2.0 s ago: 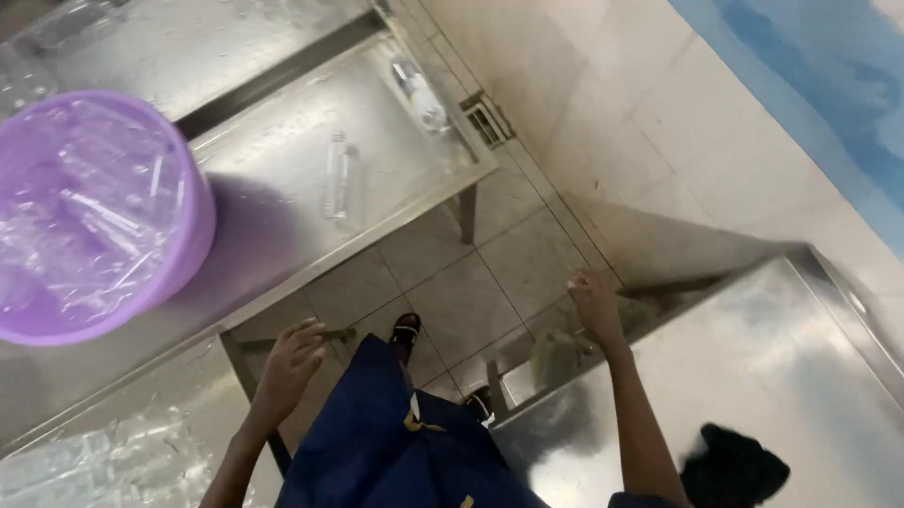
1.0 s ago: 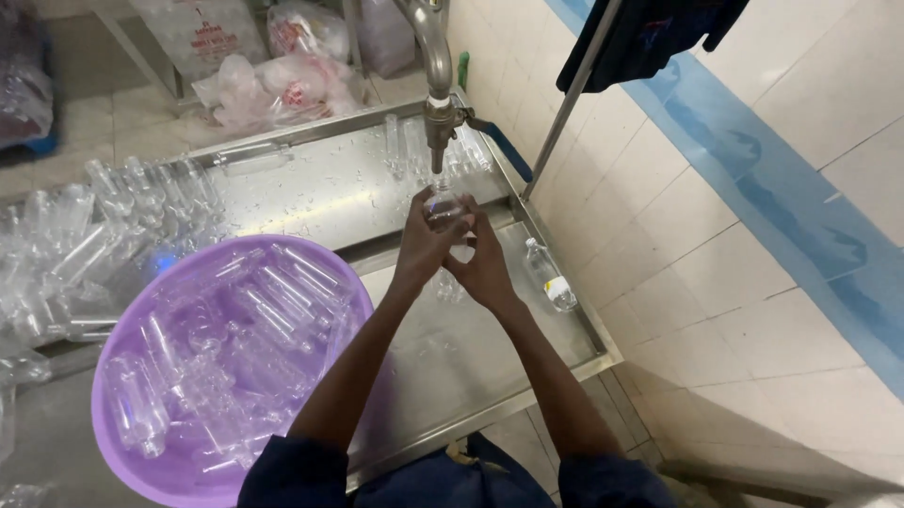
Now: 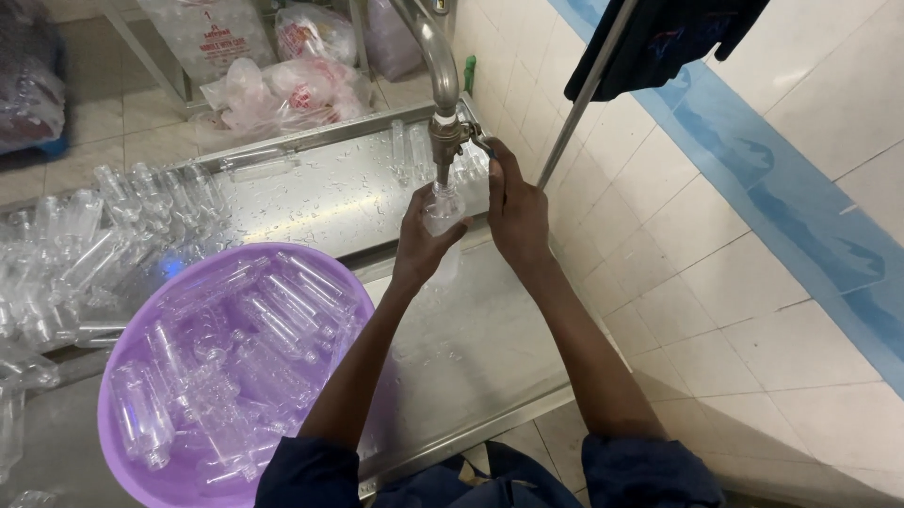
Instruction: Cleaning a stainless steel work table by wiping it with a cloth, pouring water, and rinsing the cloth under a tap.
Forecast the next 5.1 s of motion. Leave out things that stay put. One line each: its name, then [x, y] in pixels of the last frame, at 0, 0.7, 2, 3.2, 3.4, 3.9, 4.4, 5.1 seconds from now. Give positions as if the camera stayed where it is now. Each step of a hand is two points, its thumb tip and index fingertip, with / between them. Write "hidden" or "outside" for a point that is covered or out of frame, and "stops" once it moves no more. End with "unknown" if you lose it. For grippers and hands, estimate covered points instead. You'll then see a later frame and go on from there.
clear unlabelled plastic bottle: [444, 230] [441, 223] [440, 218] [439, 223] [441, 223] [439, 273] outside outside
left hand: [471, 222]/[438, 183] [468, 209]/[436, 175] [468, 214]/[437, 180] [467, 221]/[439, 183] [463, 227]/[436, 188] [495, 269]/[494, 238] outside outside
right hand: [494, 167]/[484, 140] [493, 161]/[488, 146] [493, 155]/[488, 147] [493, 160]/[489, 151] [493, 160]/[488, 153] [559, 184]/[531, 155] outside outside

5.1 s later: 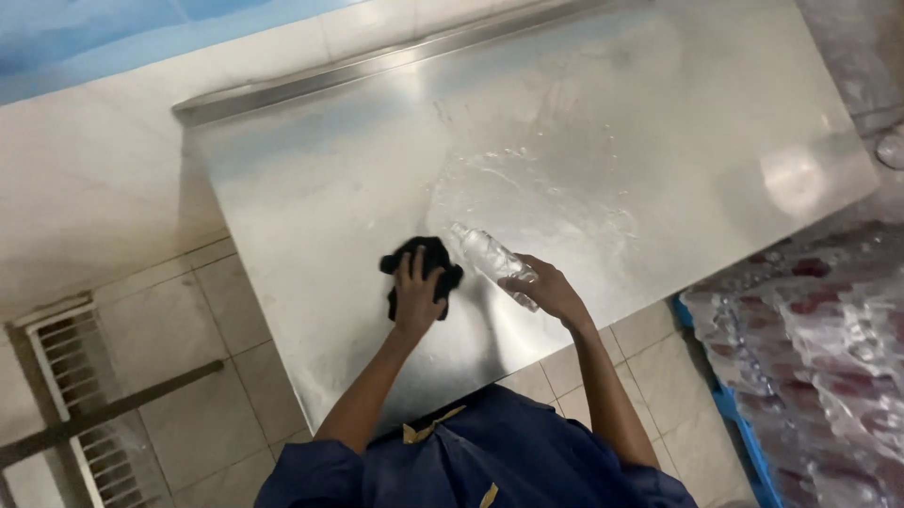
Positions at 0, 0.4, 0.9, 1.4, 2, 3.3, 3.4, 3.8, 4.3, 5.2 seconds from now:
clear unlabelled plastic bottle: [494, 262] [429, 227] [458, 220] [600, 156] [569, 261] [843, 121] [860, 87] [884, 39] outside [784, 176]
black cloth: [421, 275] [419, 293] [419, 293] [443, 297] [532, 192] stops
left hand: [440, 296]/[441, 269] [364, 258]/[360, 260] [394, 207]/[368, 185] [457, 277]/[428, 269] [466, 277]/[441, 270] [692, 176]/[669, 150] [702, 146]/[679, 122] [702, 59]/[678, 36] [804, 129]/[796, 100] [644, 197]/[623, 177]
right hand: [498, 281]/[510, 257] [428, 250]/[450, 219] [461, 247]/[475, 210] [611, 178]/[613, 151] [595, 274]/[572, 239] [863, 131]/[873, 114] [878, 97]/[888, 86] [900, 48]/outside outside [809, 190]/[807, 168]

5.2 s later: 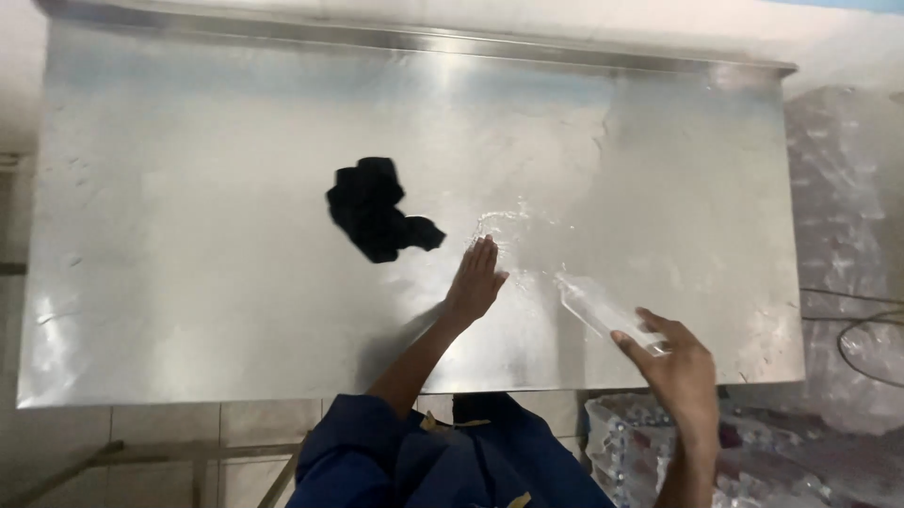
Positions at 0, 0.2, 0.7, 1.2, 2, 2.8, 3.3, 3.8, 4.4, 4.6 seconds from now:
clear unlabelled plastic bottle: [605, 310] [444, 284] [277, 267] [291, 251] [502, 150] [488, 161] [481, 167] [372, 338] [337, 357] [336, 356]
black cloth: [376, 210] [376, 210] [347, 217] [551, 108] [739, 122] [758, 151] [758, 354] [482, 291] [744, 322] [708, 251]
left hand: [508, 274]/[495, 244] [393, 270]/[423, 264] [284, 259]/[273, 248] [290, 253]/[295, 233] [512, 152]/[496, 135] unknown
right hand: [615, 338]/[638, 312] [455, 319]/[479, 300] [321, 242]/[311, 199] [517, 94]/[546, 68] [722, 87]/[756, 88] [758, 123]/[792, 121] [748, 330]/[780, 329] [455, 313]/[472, 273] [724, 303]/[764, 299] [680, 230]/[719, 224]

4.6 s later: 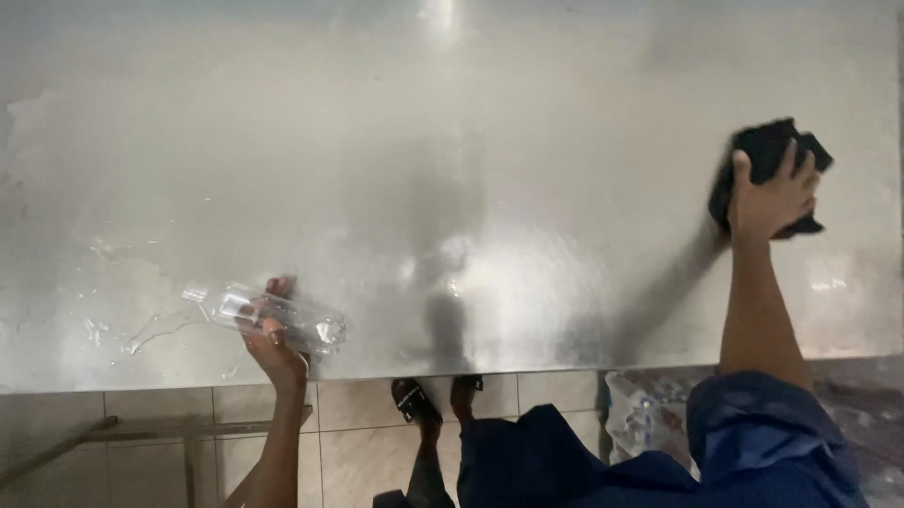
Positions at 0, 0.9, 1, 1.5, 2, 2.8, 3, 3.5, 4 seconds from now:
clear unlabelled plastic bottle: [268, 316] [47, 262] [60, 239] [40, 235] outside outside outside outside [10, 375]
black cloth: [768, 178] [561, 101] [586, 46] outside outside outside outside [347, 276] [616, 290]
left hand: [274, 326]/[258, 291] [51, 261]/[52, 243] [60, 238]/[55, 225] [30, 232]/[53, 206] outside outside outside outside [3, 373]/[22, 357]
right hand: [734, 148]/[789, 138] [521, 108]/[555, 59] [537, 27]/outside outside outside outside outside [316, 291]/[315, 244] [588, 259]/[642, 249]

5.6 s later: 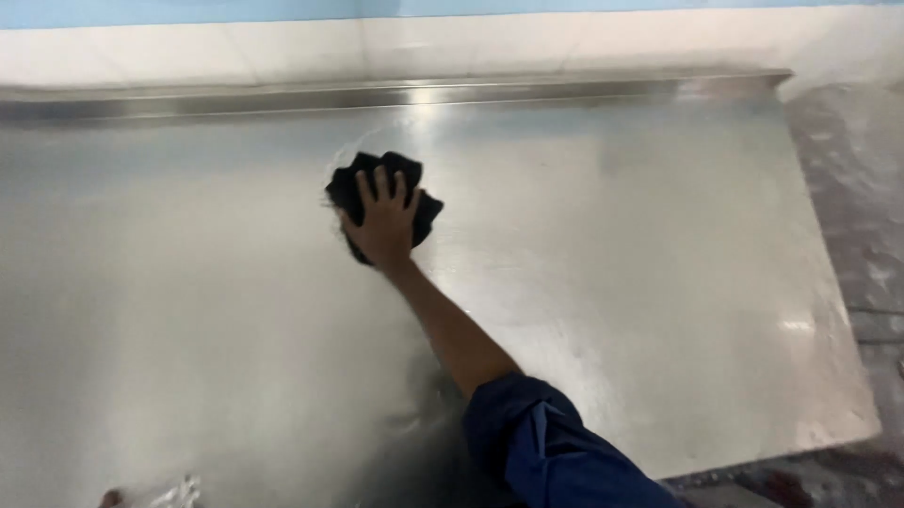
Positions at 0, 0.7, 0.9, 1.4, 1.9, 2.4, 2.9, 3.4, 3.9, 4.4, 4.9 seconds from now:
clear unlabelled plastic bottle: [169, 497] outside outside outside outside outside outside outside outside outside outside
black cloth: [381, 202] [483, 203] [335, 141] outside [111, 383] [313, 172] [419, 280] [350, 391] outside outside outside
left hand: outside/[132, 483] outside outside outside outside outside outside outside outside outside outside
right hand: [345, 220]/[361, 178] [439, 185]/[480, 159] [298, 133]/[332, 106] outside [87, 425]/[54, 382] [271, 184]/[284, 141] [388, 287]/[409, 247] [302, 408]/[328, 357] outside outside outside

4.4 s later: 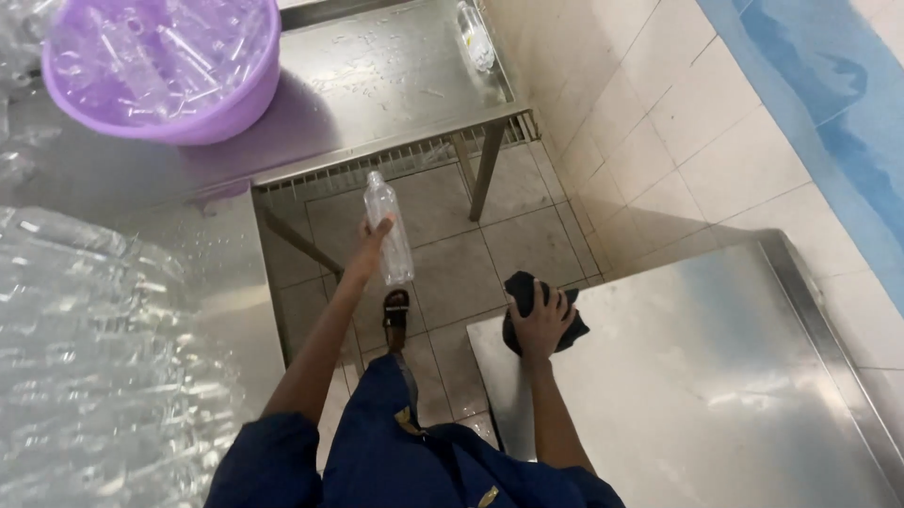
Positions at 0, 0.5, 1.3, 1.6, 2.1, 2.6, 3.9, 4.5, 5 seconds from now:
clear unlabelled plastic bottle: [388, 230] [404, 35] outside outside outside hidden hidden hidden hidden
black cloth: [542, 313] [558, 208] [430, 28] outside [353, 50] [337, 26] [355, 39] [353, 62] [367, 65]
left hand: [395, 212]/[376, 207] [417, 29]/[397, 37] outside outside outside outside [338, 14]/[343, 22] [331, 44]/[359, 59] [333, 0]/[341, 40]
right hand: [514, 302]/[537, 281] [564, 185]/[579, 204] outside/[430, 20] outside outside outside outside/[340, 5] [296, 23]/[307, 27] [347, 8]/[353, 19]

